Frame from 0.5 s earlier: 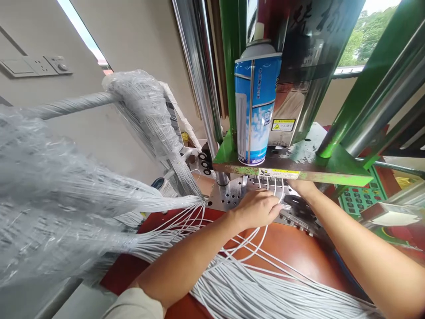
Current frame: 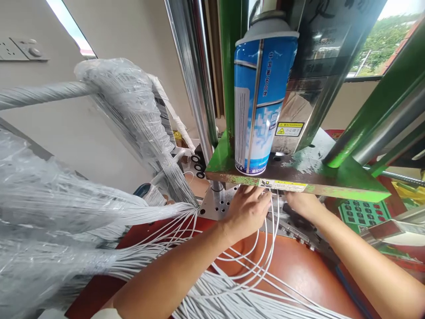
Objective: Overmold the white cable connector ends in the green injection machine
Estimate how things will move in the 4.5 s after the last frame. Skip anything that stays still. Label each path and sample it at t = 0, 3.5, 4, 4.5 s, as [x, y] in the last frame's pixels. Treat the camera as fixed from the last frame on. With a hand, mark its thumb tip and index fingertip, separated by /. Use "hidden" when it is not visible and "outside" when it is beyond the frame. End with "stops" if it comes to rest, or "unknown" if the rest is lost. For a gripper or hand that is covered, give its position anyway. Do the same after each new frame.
bunch of four white cables: [271, 208] hidden hidden [266, 220]

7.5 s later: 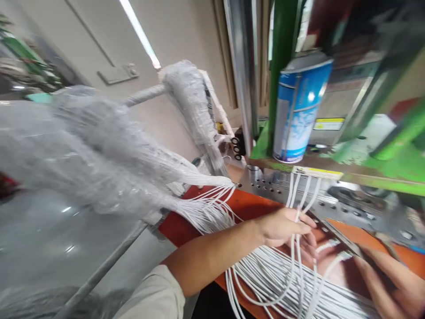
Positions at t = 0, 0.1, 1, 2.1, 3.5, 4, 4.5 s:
metal connector jig bar: hidden [331, 232] [342, 243] [334, 238] [315, 234] [325, 245] [325, 245]
bunch of four white cables: [303, 191] [303, 191] [303, 191] [303, 191] [297, 186] [302, 179] [306, 176]
left hand: [320, 231]/[317, 228] [313, 227]/[310, 225] [334, 239]/[320, 245] [307, 231]/[302, 236] [311, 184]/[314, 193] [315, 188]/[313, 194] [312, 164]/[313, 173]

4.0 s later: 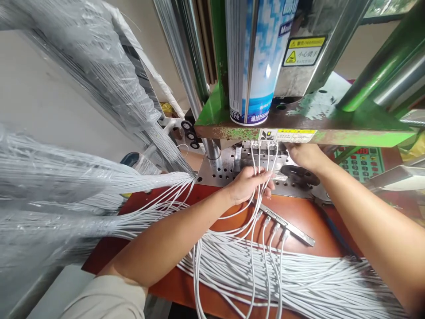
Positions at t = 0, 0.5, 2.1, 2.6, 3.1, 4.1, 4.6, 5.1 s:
bunch of four white cables: [264, 164] [267, 161] [320, 294] [283, 278] [208, 168] hidden hidden hidden
bunch of four white cables: [271, 241] [271, 241] [271, 241] [271, 241] [272, 243] [271, 166] [275, 177] [271, 201]
left hand: [275, 172]/[273, 178] [273, 148]/[274, 158] [314, 277]/[329, 274] [265, 250]/[281, 246] [189, 158]/[150, 100] [284, 180]/[271, 182] [269, 165]/[271, 155] [261, 167]/[265, 160]
right hand: [281, 137]/[279, 140] [279, 132]/[284, 123] outside/[326, 262] unknown

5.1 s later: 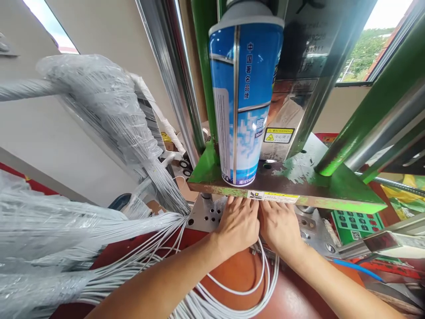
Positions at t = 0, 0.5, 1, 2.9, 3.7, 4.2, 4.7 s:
bunch of four white cables: [267, 257] [269, 270] [266, 263] [237, 229] stops
bunch of four white cables: hidden hidden hidden hidden [235, 312] outside outside
left hand: [254, 214]/[258, 206] [260, 225]/[262, 202] [256, 214]/[258, 199] outside [206, 243]/[213, 235] outside outside

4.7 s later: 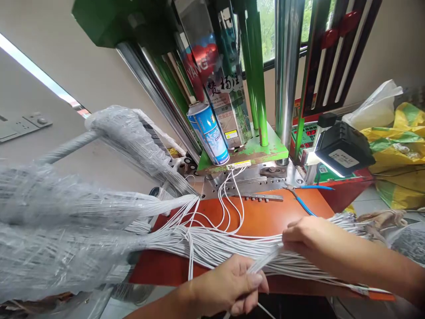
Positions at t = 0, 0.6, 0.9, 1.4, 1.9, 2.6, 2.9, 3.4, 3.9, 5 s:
bunch of four white cables: [264, 261] [268, 218] [252, 210] [254, 216] [253, 219] [254, 217] [253, 217] [253, 217] [252, 218] [249, 220]
left hand: [276, 278]/[278, 296] [280, 215]/[282, 230] [266, 199]/[264, 207] [267, 204]/[265, 214] [265, 208]/[266, 217] [255, 196]/[257, 204] [260, 204]/[260, 211] [260, 199]/[260, 211] [255, 202]/[251, 213] [246, 199]/[246, 207]
right hand: [280, 248]/[293, 260] [272, 186]/[261, 191] [280, 201]/[271, 199] [273, 207]/[276, 214] [272, 209]/[275, 214] [274, 203]/[276, 209] [273, 204]/[275, 210] [272, 204]/[275, 208] [273, 206]/[276, 209] [271, 208]/[271, 210]

